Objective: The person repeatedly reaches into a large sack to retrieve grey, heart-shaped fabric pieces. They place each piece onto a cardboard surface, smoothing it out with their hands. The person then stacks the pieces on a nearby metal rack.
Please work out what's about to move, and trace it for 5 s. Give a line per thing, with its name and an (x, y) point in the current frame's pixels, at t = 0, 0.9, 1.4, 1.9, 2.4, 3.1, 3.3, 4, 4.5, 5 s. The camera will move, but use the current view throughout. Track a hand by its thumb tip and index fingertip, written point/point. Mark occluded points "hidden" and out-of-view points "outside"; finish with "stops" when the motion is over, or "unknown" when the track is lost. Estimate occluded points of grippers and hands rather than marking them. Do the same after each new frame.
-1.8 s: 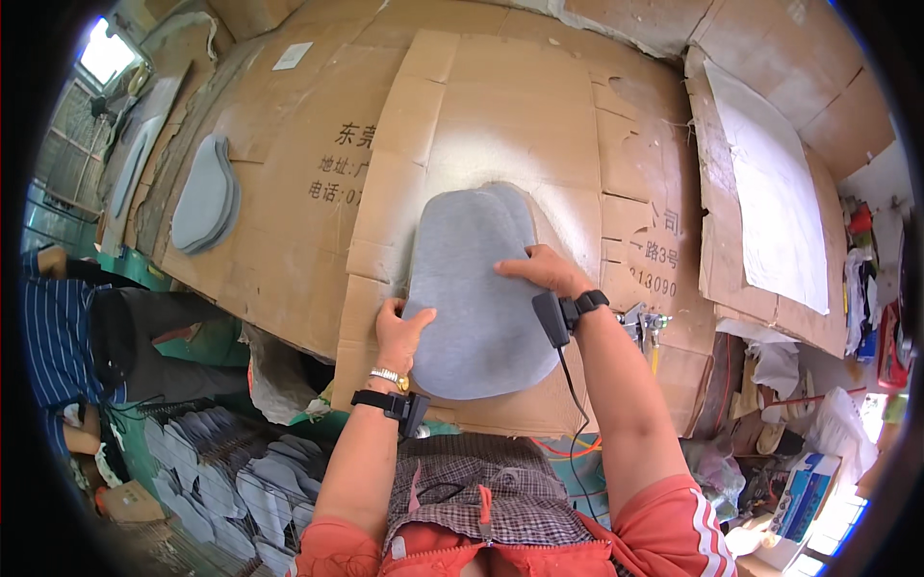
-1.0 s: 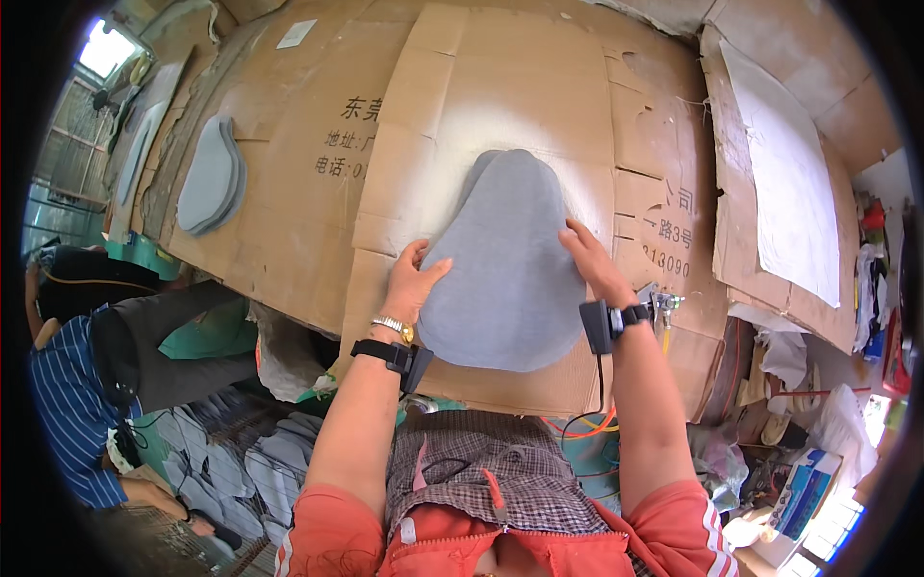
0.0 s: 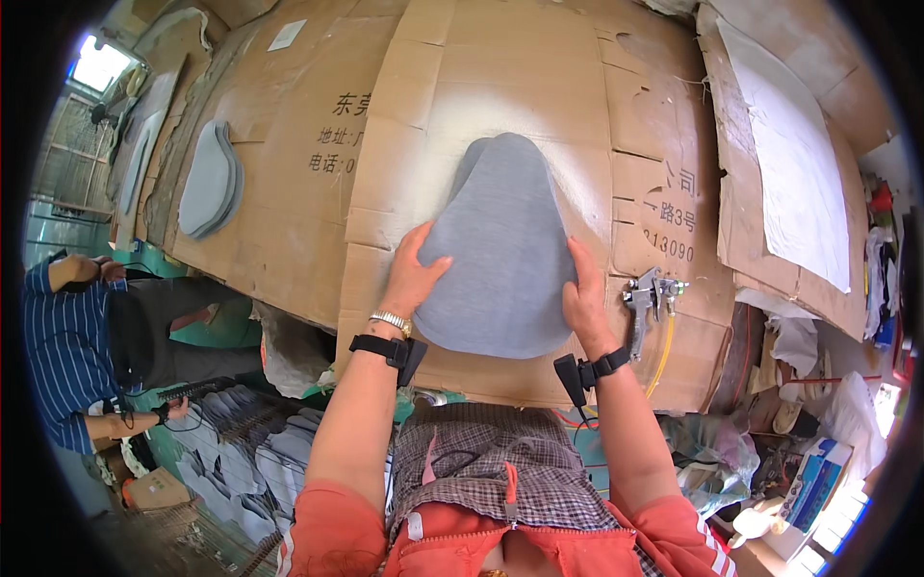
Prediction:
stack of grey fabric pieces: (500, 252) (497, 281) stops
metal spray gun: (651, 296) (651, 296) (657, 297) (704, 522) outside outside outside outside hidden outside
left hand: (447, 262)/(429, 223) (369, 312)/(360, 322) (510, 368)/(512, 322) (519, 360)/(521, 318) (343, 405)/(327, 388) (352, 400)/(345, 390) (343, 401)/(338, 391) (353, 382)/(351, 371) (424, 322)/(421, 305) (433, 315)/(425, 306)
right hand: (575, 283)/(569, 239) (614, 307)/(630, 284) (641, 324)/(660, 294) (706, 462)/(734, 406) outside/(673, 542) outside/(674, 572) outside outside outside/(713, 546) outside/(715, 533)

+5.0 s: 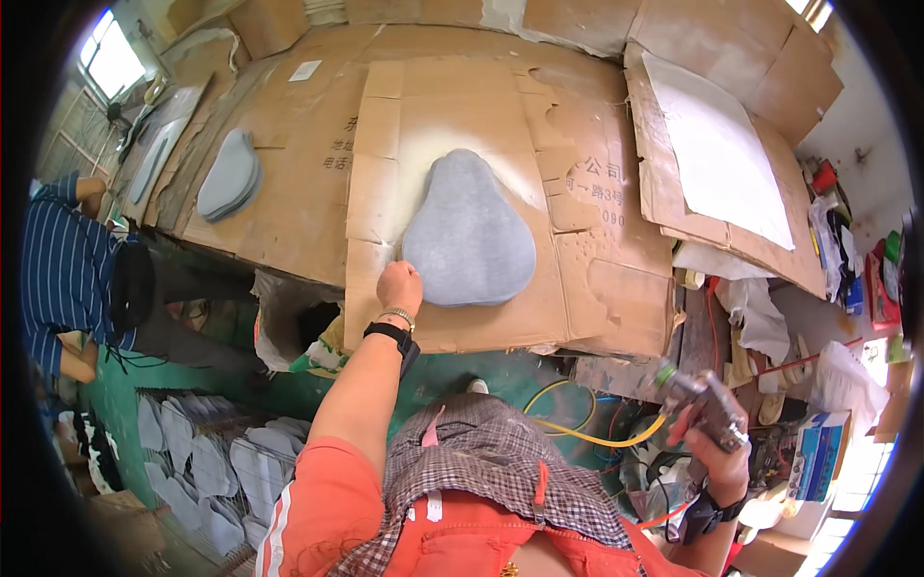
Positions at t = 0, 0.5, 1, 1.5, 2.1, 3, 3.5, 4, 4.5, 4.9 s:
metal spray gun: (707, 405) (713, 406) (705, 401) (601, 366) (374, 432) (657, 440) (645, 437) (656, 461) (679, 403) (688, 377)
grey heart-shaped fabric piece: (468, 232) (472, 232) (472, 231) (397, 329) (286, 508) (294, 501) stops
left hand: (416, 276)/(410, 271) (418, 271)/(412, 268) (428, 278)/(425, 265) (395, 337)/(383, 301) (337, 521)/(315, 523) (322, 381)/(310, 374) (356, 349)/(346, 337) (358, 345)/(350, 334) (396, 292)/(394, 279) (413, 282)/(406, 265)
right hand: (687, 436)/(697, 378) (692, 440)/(699, 384) (693, 434)/(691, 377) (600, 401)/(592, 371) (392, 467)/(364, 411) (633, 468)/(654, 409) (612, 466)/(634, 405) (628, 487)/(648, 426) (646, 435)/(666, 370) (657, 409)/(672, 348)

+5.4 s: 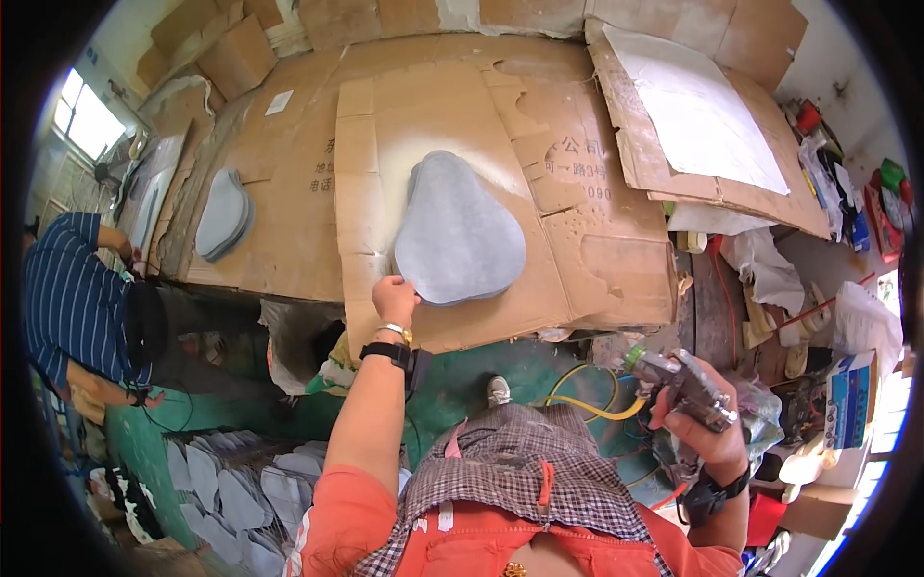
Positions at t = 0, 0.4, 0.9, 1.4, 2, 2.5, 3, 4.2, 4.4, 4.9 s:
metal spray gun: (689, 387) (707, 385) (690, 341) (516, 361) (360, 515) (467, 488) (655, 431) (681, 405) (669, 421) (672, 412)
grey heart-shaped fabric piece: (458, 234) (458, 233) (454, 230) (330, 409) outside outside stops
left hand: (409, 279)/(408, 279) (407, 278)/(409, 279) (407, 260)/(409, 262) (313, 447)/(299, 415) outside (341, 552)/(332, 551) (322, 407)/(312, 397) (395, 311)/(391, 300) (415, 296)/(407, 280) (410, 286)/(402, 277)
right hand: (668, 420)/(673, 354) (688, 418)/(692, 355) (672, 377)/(677, 320) (520, 400)/(500, 346) (387, 535)/(363, 512) (478, 516)/(457, 475) (637, 453)/(635, 431) (653, 440)/(672, 369) (645, 451)/(655, 386) (651, 447)/(660, 378)

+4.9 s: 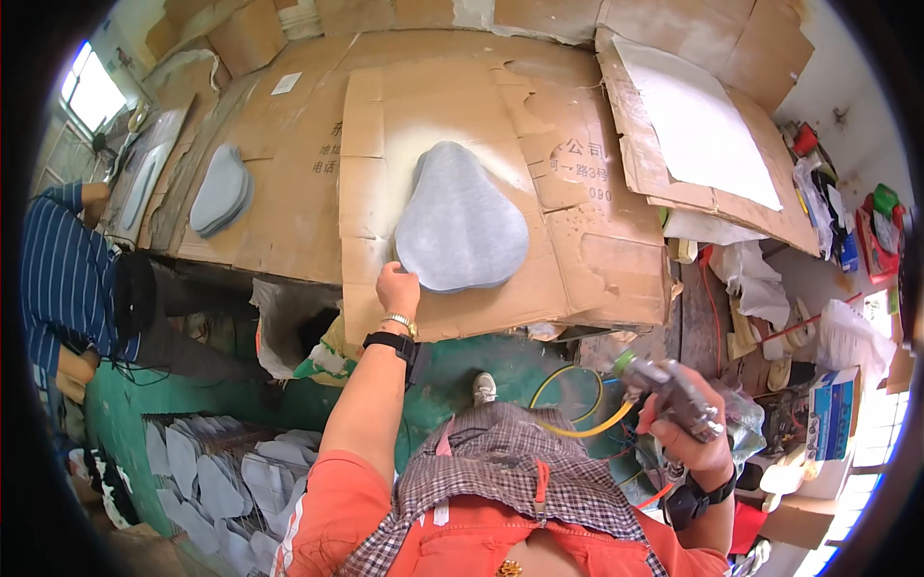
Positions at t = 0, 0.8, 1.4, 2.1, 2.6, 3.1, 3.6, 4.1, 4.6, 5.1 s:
metal spray gun: (676, 395) (692, 387) (656, 356) (355, 470) (379, 483) (406, 462) (582, 361) (686, 372) (656, 338) (677, 339)
grey heart-shaped fabric piece: (461, 224) (459, 223) (413, 260) hidden outside (311, 543) (317, 522) stops
left hand: (407, 273)/(399, 265) (420, 270)/(416, 258) (423, 275)/(412, 243) outside outside (351, 537)/(354, 546) (322, 494)/(304, 510) (323, 375)/(292, 366) (347, 357)/(319, 341) (378, 292)/(371, 277)
right hand: (656, 429)/(663, 363) (672, 419)/(679, 359) (641, 395)/(640, 345) (391, 491)/(362, 473) (406, 503)/(379, 481) (430, 486)/(398, 456) (577, 399)/(565, 351) (660, 401)/(670, 346) (628, 365)/(636, 320) (649, 372)/(658, 310)

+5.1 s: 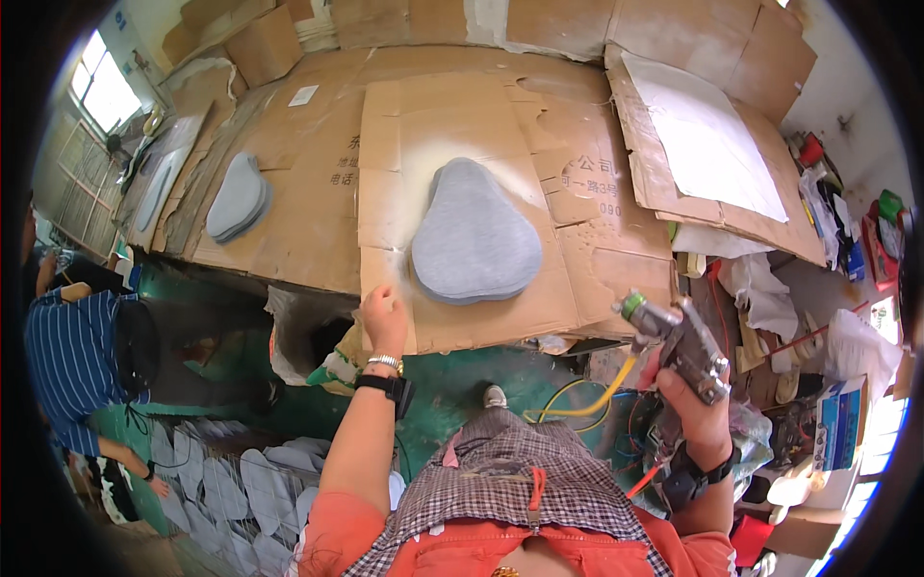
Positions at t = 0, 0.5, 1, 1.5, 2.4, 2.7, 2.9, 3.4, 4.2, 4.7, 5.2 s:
metal spray gun: (684, 345) (683, 306) (695, 361) (688, 386) (646, 328) (528, 331) (513, 328) (472, 390) (682, 358) (651, 298) (600, 253)
grey heart-shaped fabric piece: (476, 235) (476, 235) (479, 232) (477, 233) (444, 255) (298, 462) outside outside outside hidden hidden
left hand: (395, 302)/(388, 287) (423, 279)/(413, 262) (425, 276)/(423, 273) (432, 267)/(426, 262) (426, 288)/(423, 262) (334, 453)/(316, 420) (333, 566)/(294, 545) outside (304, 418)/(306, 414) (400, 331)/(398, 327) (473, 307)/(474, 291)
right hand: (659, 376)/(667, 318) (660, 326)/(663, 282) (677, 383)/(684, 331) (671, 411)/(676, 356) (621, 368)/(620, 312) (516, 407)/(494, 365) (534, 412)/(505, 387) (494, 504)/(449, 466) (658, 404)/(655, 361) (637, 312)/(649, 277) (509, 265)/(491, 241)

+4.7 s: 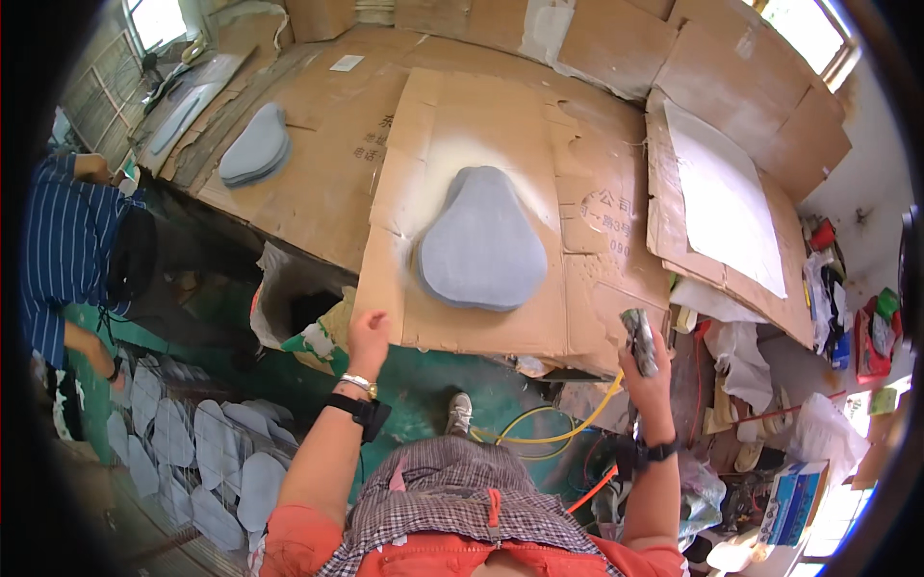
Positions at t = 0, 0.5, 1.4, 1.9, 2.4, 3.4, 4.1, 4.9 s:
metal spray gun: (638, 343) (598, 289) stops
left hand: (386, 320)/(385, 315) (464, 313)/(468, 297) (520, 298)/(503, 271) (513, 299)/(503, 276) (513, 298)/(508, 276) (516, 319)/(516, 291) (526, 328)/(516, 289) (461, 291)/(451, 257)
right hand: (624, 353)/(643, 322) (508, 280)/(496, 252) (507, 268)/(488, 242) (501, 207)/(491, 182) (491, 199)/(479, 177) (459, 272)/(462, 236) (537, 150)/(535, 127) (515, 271)/(520, 241)

